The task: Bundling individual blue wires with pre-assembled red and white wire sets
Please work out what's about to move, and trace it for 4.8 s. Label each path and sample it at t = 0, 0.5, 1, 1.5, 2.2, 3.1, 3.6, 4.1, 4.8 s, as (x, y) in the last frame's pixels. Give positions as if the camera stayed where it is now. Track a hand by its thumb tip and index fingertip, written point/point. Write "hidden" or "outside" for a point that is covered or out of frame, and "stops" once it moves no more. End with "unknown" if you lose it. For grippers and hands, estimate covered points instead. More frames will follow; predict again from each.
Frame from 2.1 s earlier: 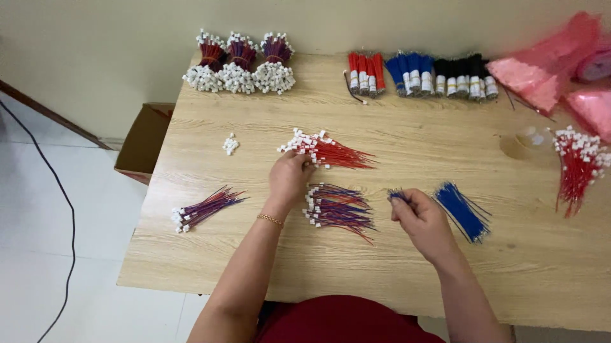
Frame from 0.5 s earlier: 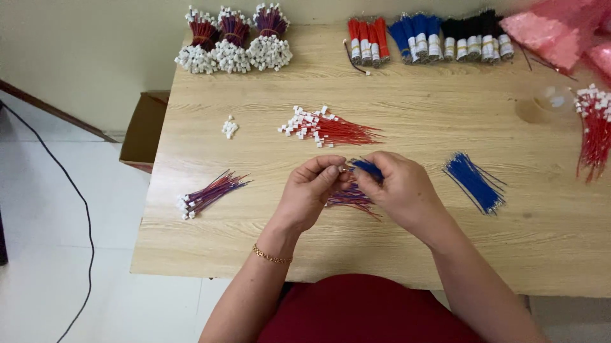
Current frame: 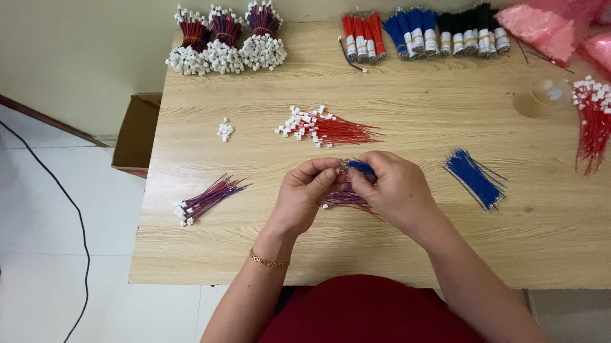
bunch of blue wires: (362, 168) (345, 174) (412, 139) (419, 132) (391, 145) (382, 151) (376, 158) (382, 158) (370, 161)
red wire with white connector: (345, 172) (334, 172) (363, 165) (374, 167) (354, 159) hidden hidden hidden hidden
red wire with white connector: hidden hidden hidden hidden (337, 141) (347, 143) (356, 160) (350, 159) (347, 163)
left hand: (333, 171)/(339, 163) (327, 177)/(331, 171) (317, 166)/(319, 161) (365, 175)/(361, 168) (317, 152)/(315, 143) (326, 147)/(329, 140) (349, 162)/(349, 157) (338, 159)/(337, 144) (335, 163)/(333, 149)
right hand: (350, 171)/(357, 167) (338, 178)/(343, 172) (405, 126)/(394, 128) (413, 129)/(401, 131) (378, 144)/(379, 142) (366, 155)/(366, 150) (361, 165)/(361, 160) (364, 161)/(369, 157) (355, 166)/(361, 163)

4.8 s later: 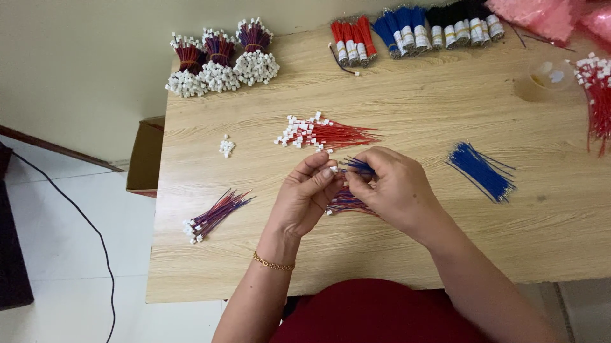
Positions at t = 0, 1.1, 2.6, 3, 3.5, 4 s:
bunch of blue wires: (362, 167) (361, 153) (367, 167) (373, 166) (377, 177) (367, 176)
red wire with white connector: hidden hidden (367, 158) (365, 166) (358, 167) (348, 173)
left hand: (330, 171)/(327, 158) (328, 176)/(323, 165) (336, 170)/(336, 163) stops
right hand: (348, 173)/(354, 170) (356, 156)/(350, 166) (351, 175)/(351, 170) (354, 168)/(355, 168) (360, 178)/(364, 175) (357, 177)/(362, 174)

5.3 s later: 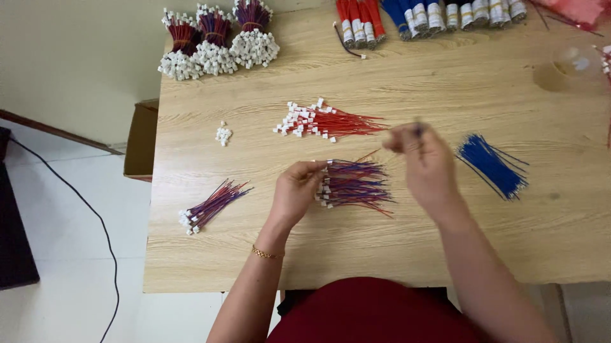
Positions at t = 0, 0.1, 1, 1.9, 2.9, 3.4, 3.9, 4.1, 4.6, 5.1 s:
bunch of blue wires: (418, 133) (429, 123) (380, 160) (376, 174) (369, 170) (397, 143) (389, 141) (375, 144) (369, 161) (380, 165)
red wire with white connector: hidden hidden (377, 149) (357, 171) (356, 168) (357, 159) (353, 157) (353, 157) hidden hidden
red wire with white connector: hidden hidden hidden hidden hidden hidden (350, 132) (352, 138) (352, 158) (356, 165)
left hand: (324, 175)/(326, 166) (327, 174)/(325, 163) (343, 157)/(346, 150) (341, 168)/(347, 163) (342, 167)/(348, 161) (329, 169)/(330, 165) (333, 140)/(325, 132) (332, 136)/(330, 131) (344, 162)/(343, 153) (340, 165)/(348, 158)
right hand: (407, 130)/(392, 135) (418, 122)/(405, 127) (366, 159)/(364, 159) (361, 174)/(366, 172) (360, 172)/(366, 168) (385, 136)/(373, 148) (384, 138)/(383, 147) (368, 150)/(367, 147) (356, 165)/(357, 160) (362, 166)/(365, 163)

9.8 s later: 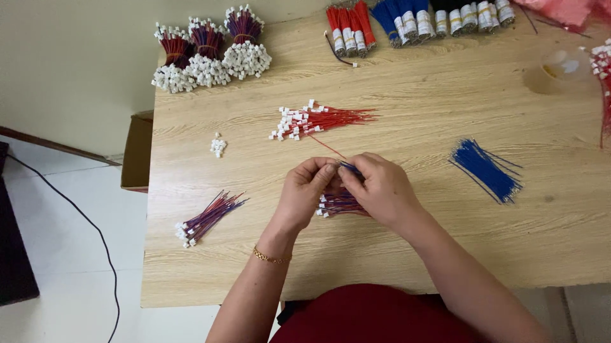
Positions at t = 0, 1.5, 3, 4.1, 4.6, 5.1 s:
bunch of blue wires: (351, 170) (368, 159) (369, 177) (370, 175) (365, 174) (353, 172)
red wire with white connector: hidden (328, 131) (378, 161) (350, 175) (347, 172) (341, 171)
left hand: (333, 165)/(338, 164) (311, 134)/(310, 133) (332, 169)/(340, 159) (335, 173)/(340, 168) stops
right hand: (341, 171)/(347, 170) (364, 162)/(362, 164) (353, 175)/(360, 175) (357, 178)/(362, 175) (351, 177)/(356, 176) (341, 175)/(348, 174)

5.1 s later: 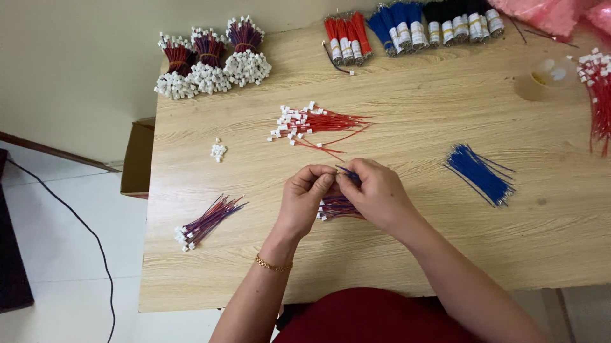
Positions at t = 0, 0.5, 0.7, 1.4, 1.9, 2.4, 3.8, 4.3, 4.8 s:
bunch of blue wires: (349, 174) (386, 138) (370, 156) (365, 177) (377, 184) (378, 190) (357, 169) (362, 162) (361, 173)
red wire with white connector: (345, 137) (345, 137) (344, 136) (355, 180) (354, 188) (352, 187) (345, 176) (338, 175) (338, 175)
left hand: (329, 175)/(333, 170) (317, 151)/(315, 147) (325, 147)/(319, 142) (344, 173)/(346, 164) (342, 182)/(348, 179) (338, 177)/(348, 176) (337, 176)/(341, 174) (296, 152)/(294, 143) (299, 146)/(298, 142)
right hand: (338, 178)/(345, 176) (384, 141)/(376, 145) (366, 158)/(366, 164) (361, 177)/(358, 180) (360, 187)/(360, 185) (362, 193)/(366, 192) (352, 165)/(353, 174) (362, 162)/(361, 164) (360, 175)/(356, 172)

